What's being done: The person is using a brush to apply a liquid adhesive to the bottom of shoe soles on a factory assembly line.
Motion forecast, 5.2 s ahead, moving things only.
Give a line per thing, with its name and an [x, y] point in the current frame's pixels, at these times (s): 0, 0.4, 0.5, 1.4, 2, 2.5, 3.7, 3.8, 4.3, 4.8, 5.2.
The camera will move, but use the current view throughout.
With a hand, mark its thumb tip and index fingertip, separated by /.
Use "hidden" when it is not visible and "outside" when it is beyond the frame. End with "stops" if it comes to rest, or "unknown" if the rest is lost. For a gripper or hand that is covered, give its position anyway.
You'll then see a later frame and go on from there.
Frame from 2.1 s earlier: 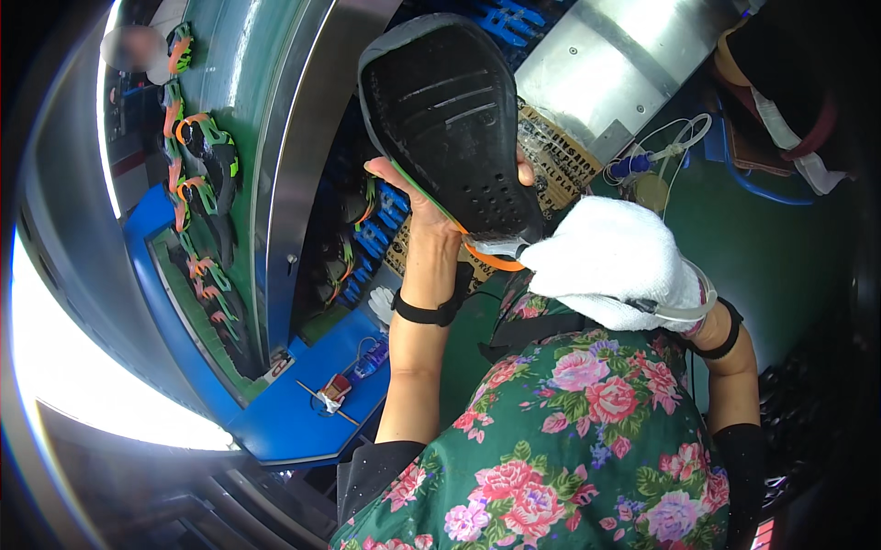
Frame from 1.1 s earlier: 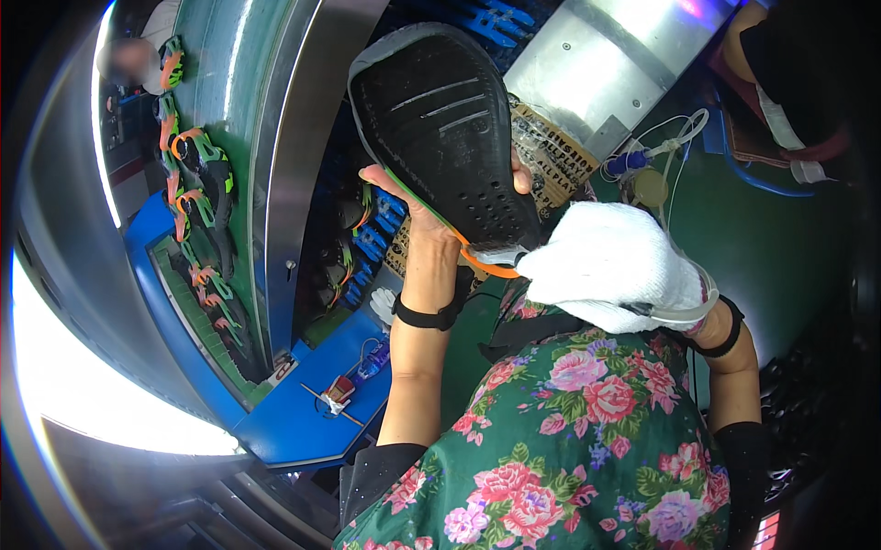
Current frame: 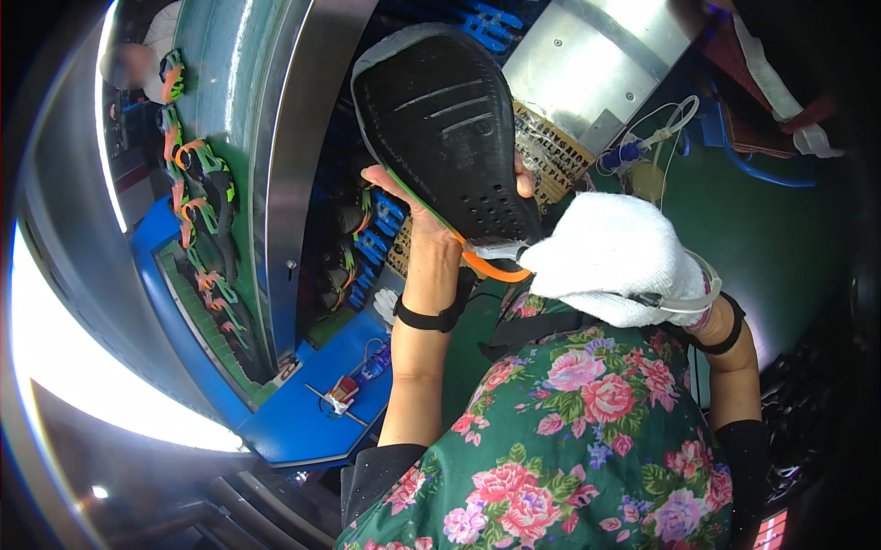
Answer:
black shoe sole with orange and green trim: [446, 143] [446, 134] [447, 133] [456, 125] [466, 125] [479, 118] [529, 14] [525, 9] [508, 31] [515, 49] [516, 40]
glue brush with feed tube: [530, 256] [543, 254] [544, 253] [556, 253] [569, 243] [577, 220] [661, 101] [660, 99] [643, 119] [638, 130] [650, 119]
left hand: [342, 186]/[492, 110] [339, 173]/[494, 97] [339, 170]/[496, 97] [344, 163]/[507, 90] [356, 156]/[522, 98] [364, 139]/[525, 94] [447, 136]/[419, 68] [474, 203]/[483, 136] [501, 214]/[521, 158] [192, 116]/[207, 66] [273, 112]/[245, 127]
right hand: [561, 295]/[541, 281] [571, 292]/[557, 279] [570, 294]/[558, 279] [585, 290]/[574, 285] [595, 282]/[584, 269] [602, 258]/[603, 248] [693, 96]/[648, 70] [697, 95]/[649, 65] [675, 117]/[634, 91] [669, 138]/[635, 109] [680, 112]/[643, 92]

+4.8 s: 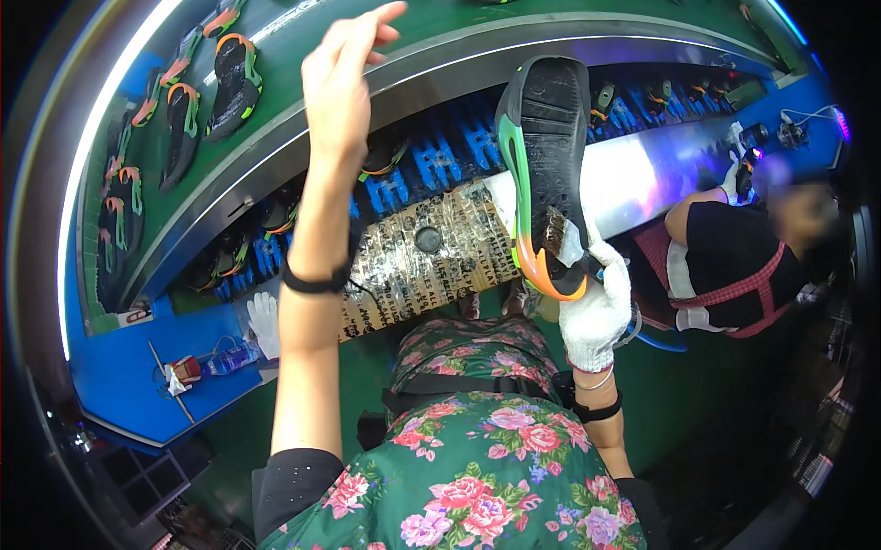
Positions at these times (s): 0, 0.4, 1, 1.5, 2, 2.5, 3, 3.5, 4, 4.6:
black shoe sole with orange and green trim: [548, 176] [548, 171] [531, 144] [533, 155] [535, 168] [532, 156] [541, 178] [544, 188] stops
glue brush with feed tube: [589, 261] [598, 258] [589, 239] [588, 260] [586, 265] [584, 247] [588, 275] [588, 285] [593, 282] [595, 280]
left hand: [369, 22]/[392, 3] [362, 79]/[319, 66] [521, 231]/[487, 163] [516, 217]/[467, 155] [299, 42]/[288, 32] [481, 249]/[492, 222] [509, 285]/[525, 267] [511, 281]/[518, 273] [508, 272]/[522, 258] [521, 290]/[527, 282]
right hand: [607, 273]/[595, 248] [620, 261]/[602, 241] [614, 243]/[590, 216] [629, 265]/[611, 240] [612, 268]/[590, 243] [611, 249]/[586, 226] [612, 279]/[591, 254] [594, 293]/[589, 266] [623, 288]/[600, 262] [609, 285]/[593, 260]

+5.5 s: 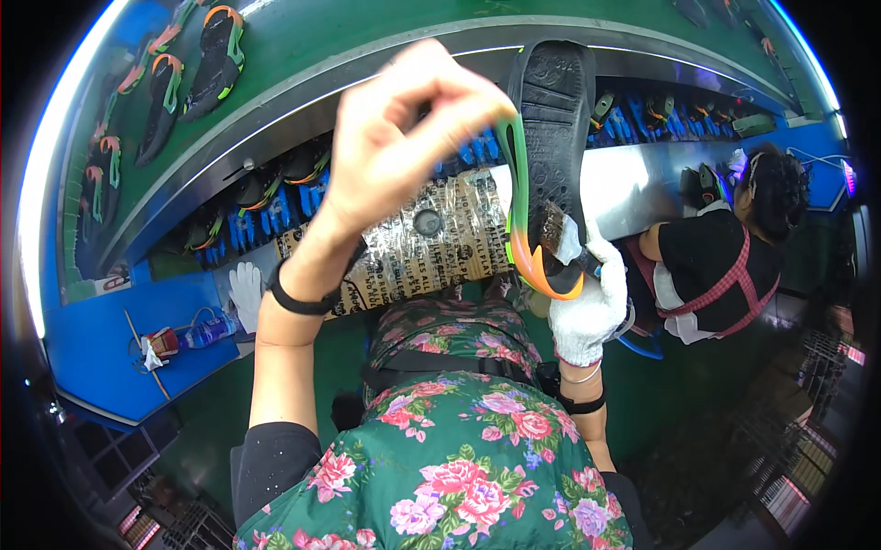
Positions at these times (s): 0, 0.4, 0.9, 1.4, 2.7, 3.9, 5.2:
black shoe sole with orange and green trim: [549, 168] [542, 163] [462, 155] [420, 142] [517, 147] [455, 205] [470, 189]
glue brush with feed tube: [586, 260] [582, 258] [530, 263] [507, 277] [517, 261] [517, 238] [497, 197]
left hand: [487, 114]/[490, 117] [335, 39]/[310, 29] [355, 156]/[489, 140] [317, 174]/[479, 161] [445, 107]/[532, 152] [444, 205]/[470, 203] [423, 194]/[490, 199]
right hand: [609, 270]/[591, 242] [601, 269]/[587, 244] [549, 269]/[533, 242] [506, 304]/[510, 274] [521, 288]/[515, 271] [498, 247]/[499, 220] [495, 248]/[494, 199]

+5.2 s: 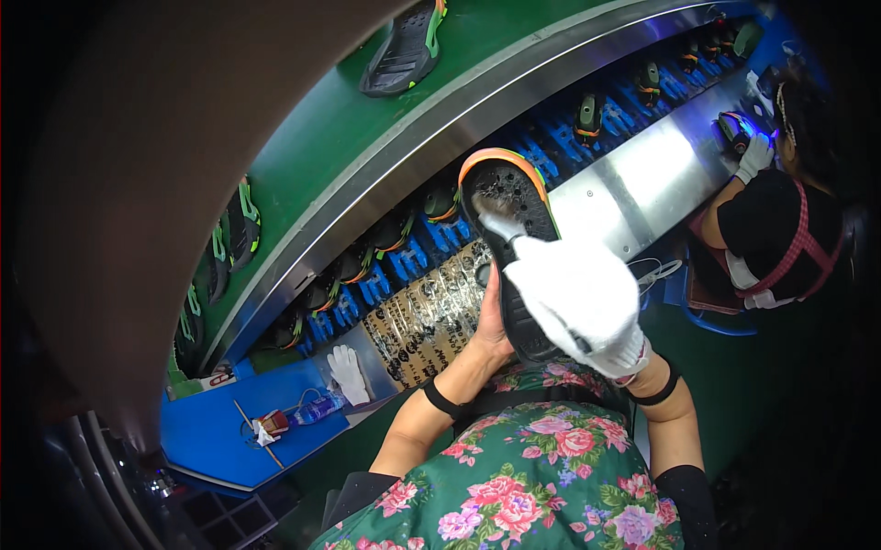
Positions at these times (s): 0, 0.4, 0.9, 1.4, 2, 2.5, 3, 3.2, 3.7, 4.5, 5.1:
black shoe sole with orange and green trim: [516, 247] [498, 230] [474, 213] [479, 215] [494, 209] [488, 208] [519, 209] [541, 210] [568, 220] [522, 244] [486, 137]
glue brush with feed tube: [530, 261] [513, 281] [538, 277] [547, 310] [564, 261] [555, 320] [560, 297] [557, 330] [566, 313] [570, 259] [564, 273]
left hand: [476, 264]/[536, 251] [449, 241]/[534, 213] [442, 221]/[493, 179] [437, 220]/[522, 187] [456, 220]/[534, 188] [441, 210]/[534, 178] [452, 204]/[544, 190] [482, 209]/[546, 204] [510, 211]/[548, 214] [481, 246]/[539, 238] [254, 238]/[296, 190]
right hand: [542, 305]/[524, 267] [529, 311]/[516, 292] [547, 305]/[540, 282] [554, 317]/[554, 307] [573, 287]/[573, 271] [563, 335]/[559, 323] [569, 316]/[561, 307] [568, 352]/[558, 341] [575, 337]/[569, 325] [570, 279]/[561, 257] [570, 278]/[561, 261]

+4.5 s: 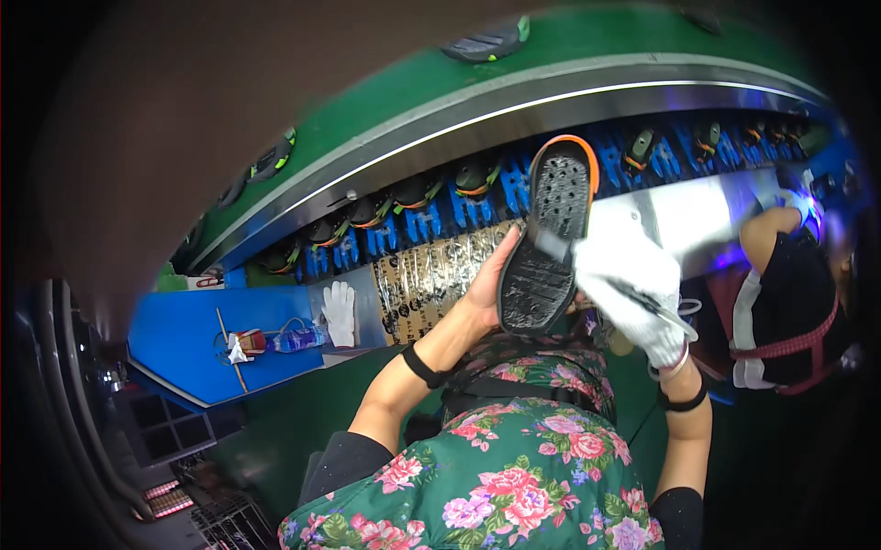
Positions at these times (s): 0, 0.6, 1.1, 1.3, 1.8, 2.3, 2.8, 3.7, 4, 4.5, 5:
black shoe sole with orange and green trim: [548, 236] [547, 124] [537, 33] [554, 32] [554, 32] [554, 32] [554, 32] [554, 32] [554, 32] [554, 32] hidden
glue brush with feed tube: [592, 265] [579, 277] [590, 294] [608, 298] [660, 318] [662, 305] [628, 309] [614, 308] [640, 290] [589, 279] [591, 278]
black shoe sole with orange and green trim: hidden hidden hidden hidden hidden hidden [423, 51] [465, 35] [367, 173] [538, 316] [548, 270]
left hand: [508, 225]/[565, 236] [286, 153]/[341, 118] [534, 53]/[501, 55] outside/[522, 14] outside [661, 13]/outside [406, 70]/[406, 56] [385, 68]/[387, 57] [281, 153]/[280, 132] [494, 257]/[553, 281] [479, 229]/[559, 231]
right hand: [585, 284]/[585, 260] [583, 284]/[579, 265] [591, 298]/[586, 283] [608, 301]/[606, 288] [658, 316]/[658, 304] [661, 304]/[660, 294] [627, 313]/[625, 300] [614, 310]/[610, 295] [643, 298]/[636, 279] [593, 292]/[587, 267] [592, 295]/[600, 267]

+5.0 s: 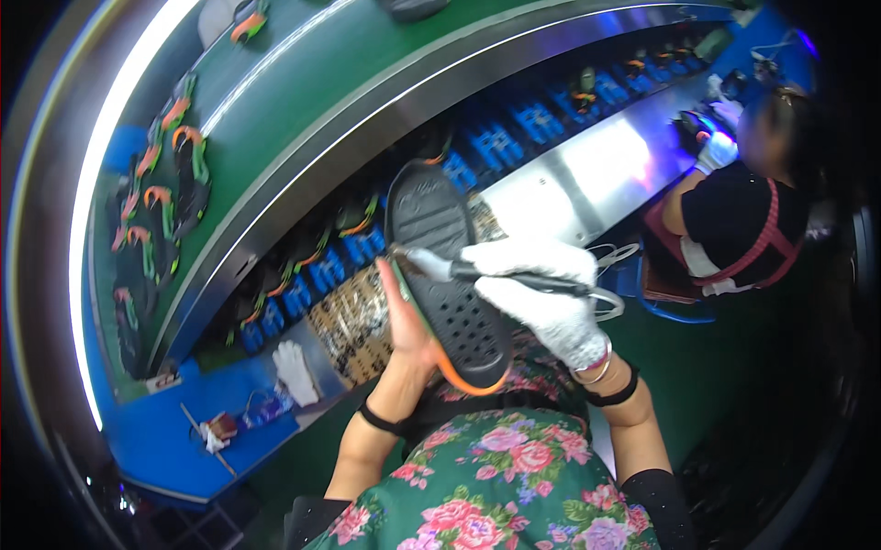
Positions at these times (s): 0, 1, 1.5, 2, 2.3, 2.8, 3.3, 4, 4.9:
glue brush with feed tube: [475, 272] [431, 296] [455, 278] [446, 314] [460, 320] [482, 318] [486, 329] [505, 324] [495, 330]
black shoe sole with orange and green trim: [445, 278] [452, 277] [438, 277] [425, 273] [423, 264] [416, 256] [413, 246] [413, 240] [419, 230]
left hand: [365, 264]/[441, 237] [389, 282]/[462, 249] [385, 282]/[452, 254] [370, 272]/[466, 257] [363, 265]/[466, 265] [351, 266]/[461, 257] [344, 260]/[454, 244] [402, 245]/[459, 241] [373, 222]/[461, 227]
right hand: [484, 288]/[479, 259] [457, 310]/[451, 294] [458, 324]/[444, 303] [465, 343]/[448, 329] [477, 348]/[459, 336] [494, 347]/[485, 331] [500, 356]/[492, 340] [514, 341]/[510, 321] [507, 351]/[507, 344]

